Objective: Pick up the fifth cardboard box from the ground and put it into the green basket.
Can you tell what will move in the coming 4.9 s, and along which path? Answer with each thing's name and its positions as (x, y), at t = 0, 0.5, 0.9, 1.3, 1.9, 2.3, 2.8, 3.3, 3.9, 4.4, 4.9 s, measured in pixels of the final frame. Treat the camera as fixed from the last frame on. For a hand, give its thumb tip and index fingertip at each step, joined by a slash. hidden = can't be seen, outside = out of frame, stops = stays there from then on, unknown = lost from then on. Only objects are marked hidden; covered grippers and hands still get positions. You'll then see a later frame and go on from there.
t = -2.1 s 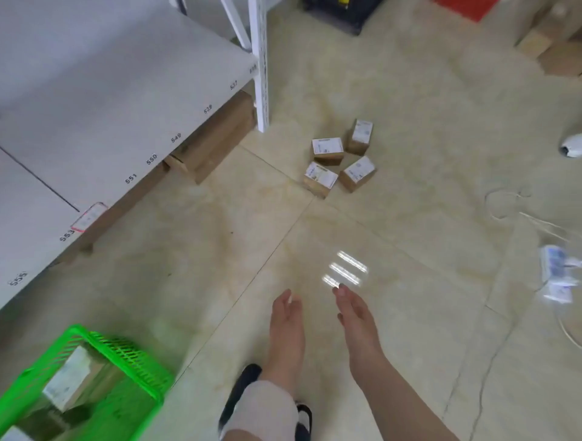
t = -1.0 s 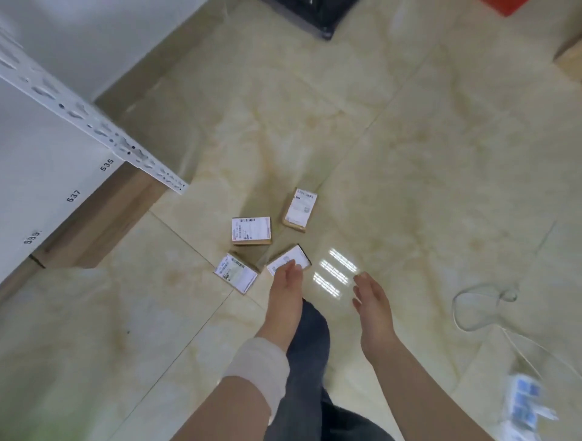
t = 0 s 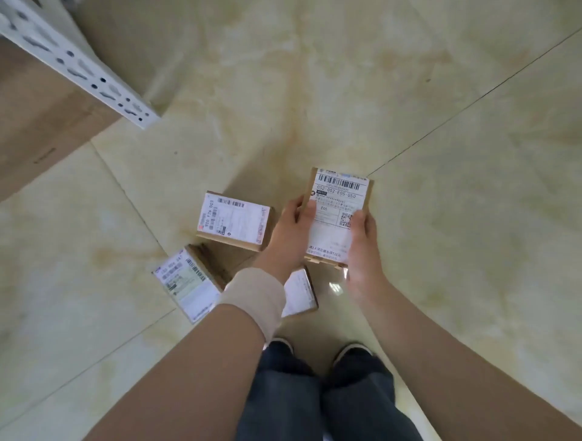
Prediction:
small cardboard box with white label: (336, 216) hidden hidden hidden hidden hidden hidden outside outside outside outside

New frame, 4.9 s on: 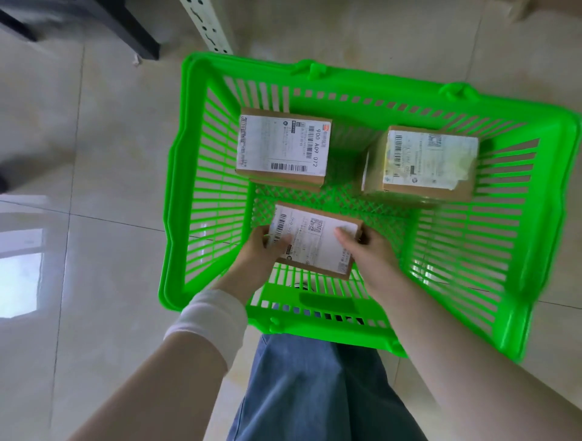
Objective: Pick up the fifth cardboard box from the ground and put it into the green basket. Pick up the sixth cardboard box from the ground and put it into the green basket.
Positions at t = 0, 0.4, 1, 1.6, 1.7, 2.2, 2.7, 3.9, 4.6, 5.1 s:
small cardboard box with white label: (314, 241) (279, 240) (265, 231) stops
left hand: (290, 235)/(280, 230) (252, 238)/(246, 233) (297, 234)/(264, 222) unknown
right hand: (333, 232)/(334, 228) (292, 229)/(294, 227) (349, 233)/(380, 230) unknown

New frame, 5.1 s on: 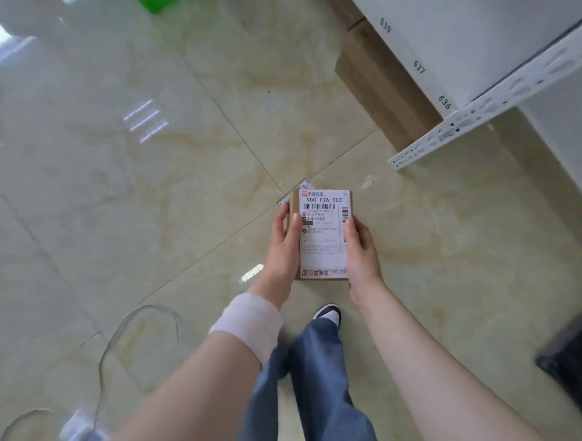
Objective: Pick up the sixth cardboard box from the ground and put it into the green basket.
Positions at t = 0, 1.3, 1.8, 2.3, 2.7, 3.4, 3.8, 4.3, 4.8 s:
small cardboard box with red-marked white label: (324, 234) outside outside outside outside outside outside outside outside
left hand: (300, 212)/(289, 201) outside outside outside outside outside outside outside outside
right hand: (345, 221)/(341, 214) outside outside outside outside outside outside outside outside

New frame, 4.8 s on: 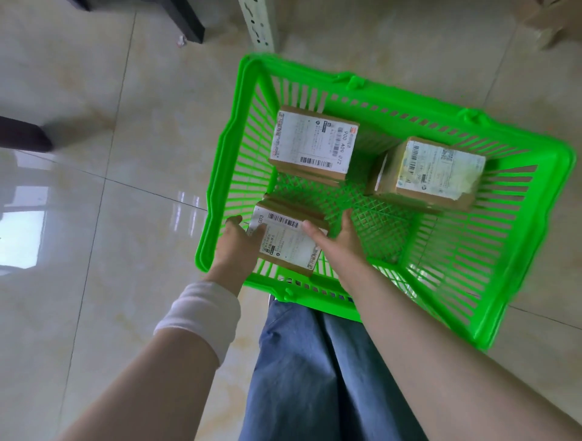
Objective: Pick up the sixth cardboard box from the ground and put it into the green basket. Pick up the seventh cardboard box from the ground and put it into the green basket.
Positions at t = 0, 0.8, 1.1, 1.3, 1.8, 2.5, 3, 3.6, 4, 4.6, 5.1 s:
left hand: (262, 222)/(240, 214) outside outside outside outside outside outside outside outside unknown
right hand: (303, 218)/(347, 204) outside outside outside outside outside outside outside outside unknown

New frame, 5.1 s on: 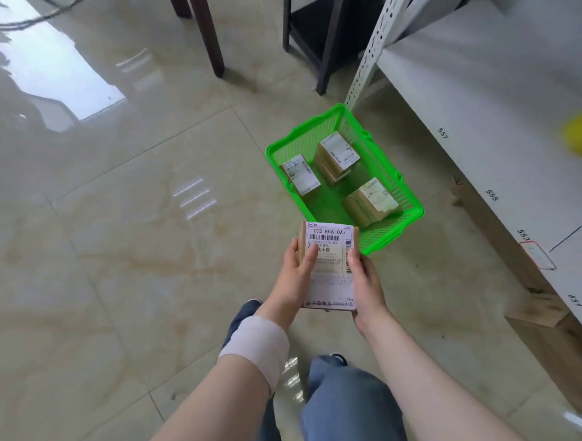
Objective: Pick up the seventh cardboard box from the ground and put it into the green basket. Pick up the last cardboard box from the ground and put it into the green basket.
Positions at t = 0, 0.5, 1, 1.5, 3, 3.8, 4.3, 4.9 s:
small cardboard box with yellow-patched label: (329, 266) (363, 197) (348, 209) (341, 219) (326, 221) stops
left hand: (323, 242)/(310, 237) (367, 174)/(351, 174) (361, 188)/(348, 183) (341, 205)/(332, 201) (456, 313)/(451, 283) outside outside outside
right hand: (346, 248)/(337, 249) (373, 190)/(372, 190) (355, 206)/(358, 211) (354, 217)/(358, 232) (478, 339)/(468, 341) outside outside outside

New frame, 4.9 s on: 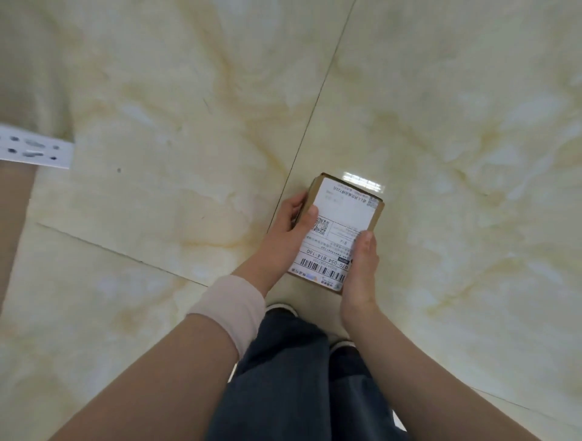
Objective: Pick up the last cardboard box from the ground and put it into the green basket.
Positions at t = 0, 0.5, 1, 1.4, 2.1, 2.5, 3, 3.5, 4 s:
small cardboard box with white label: (335, 233) hidden hidden hidden hidden outside outside outside outside

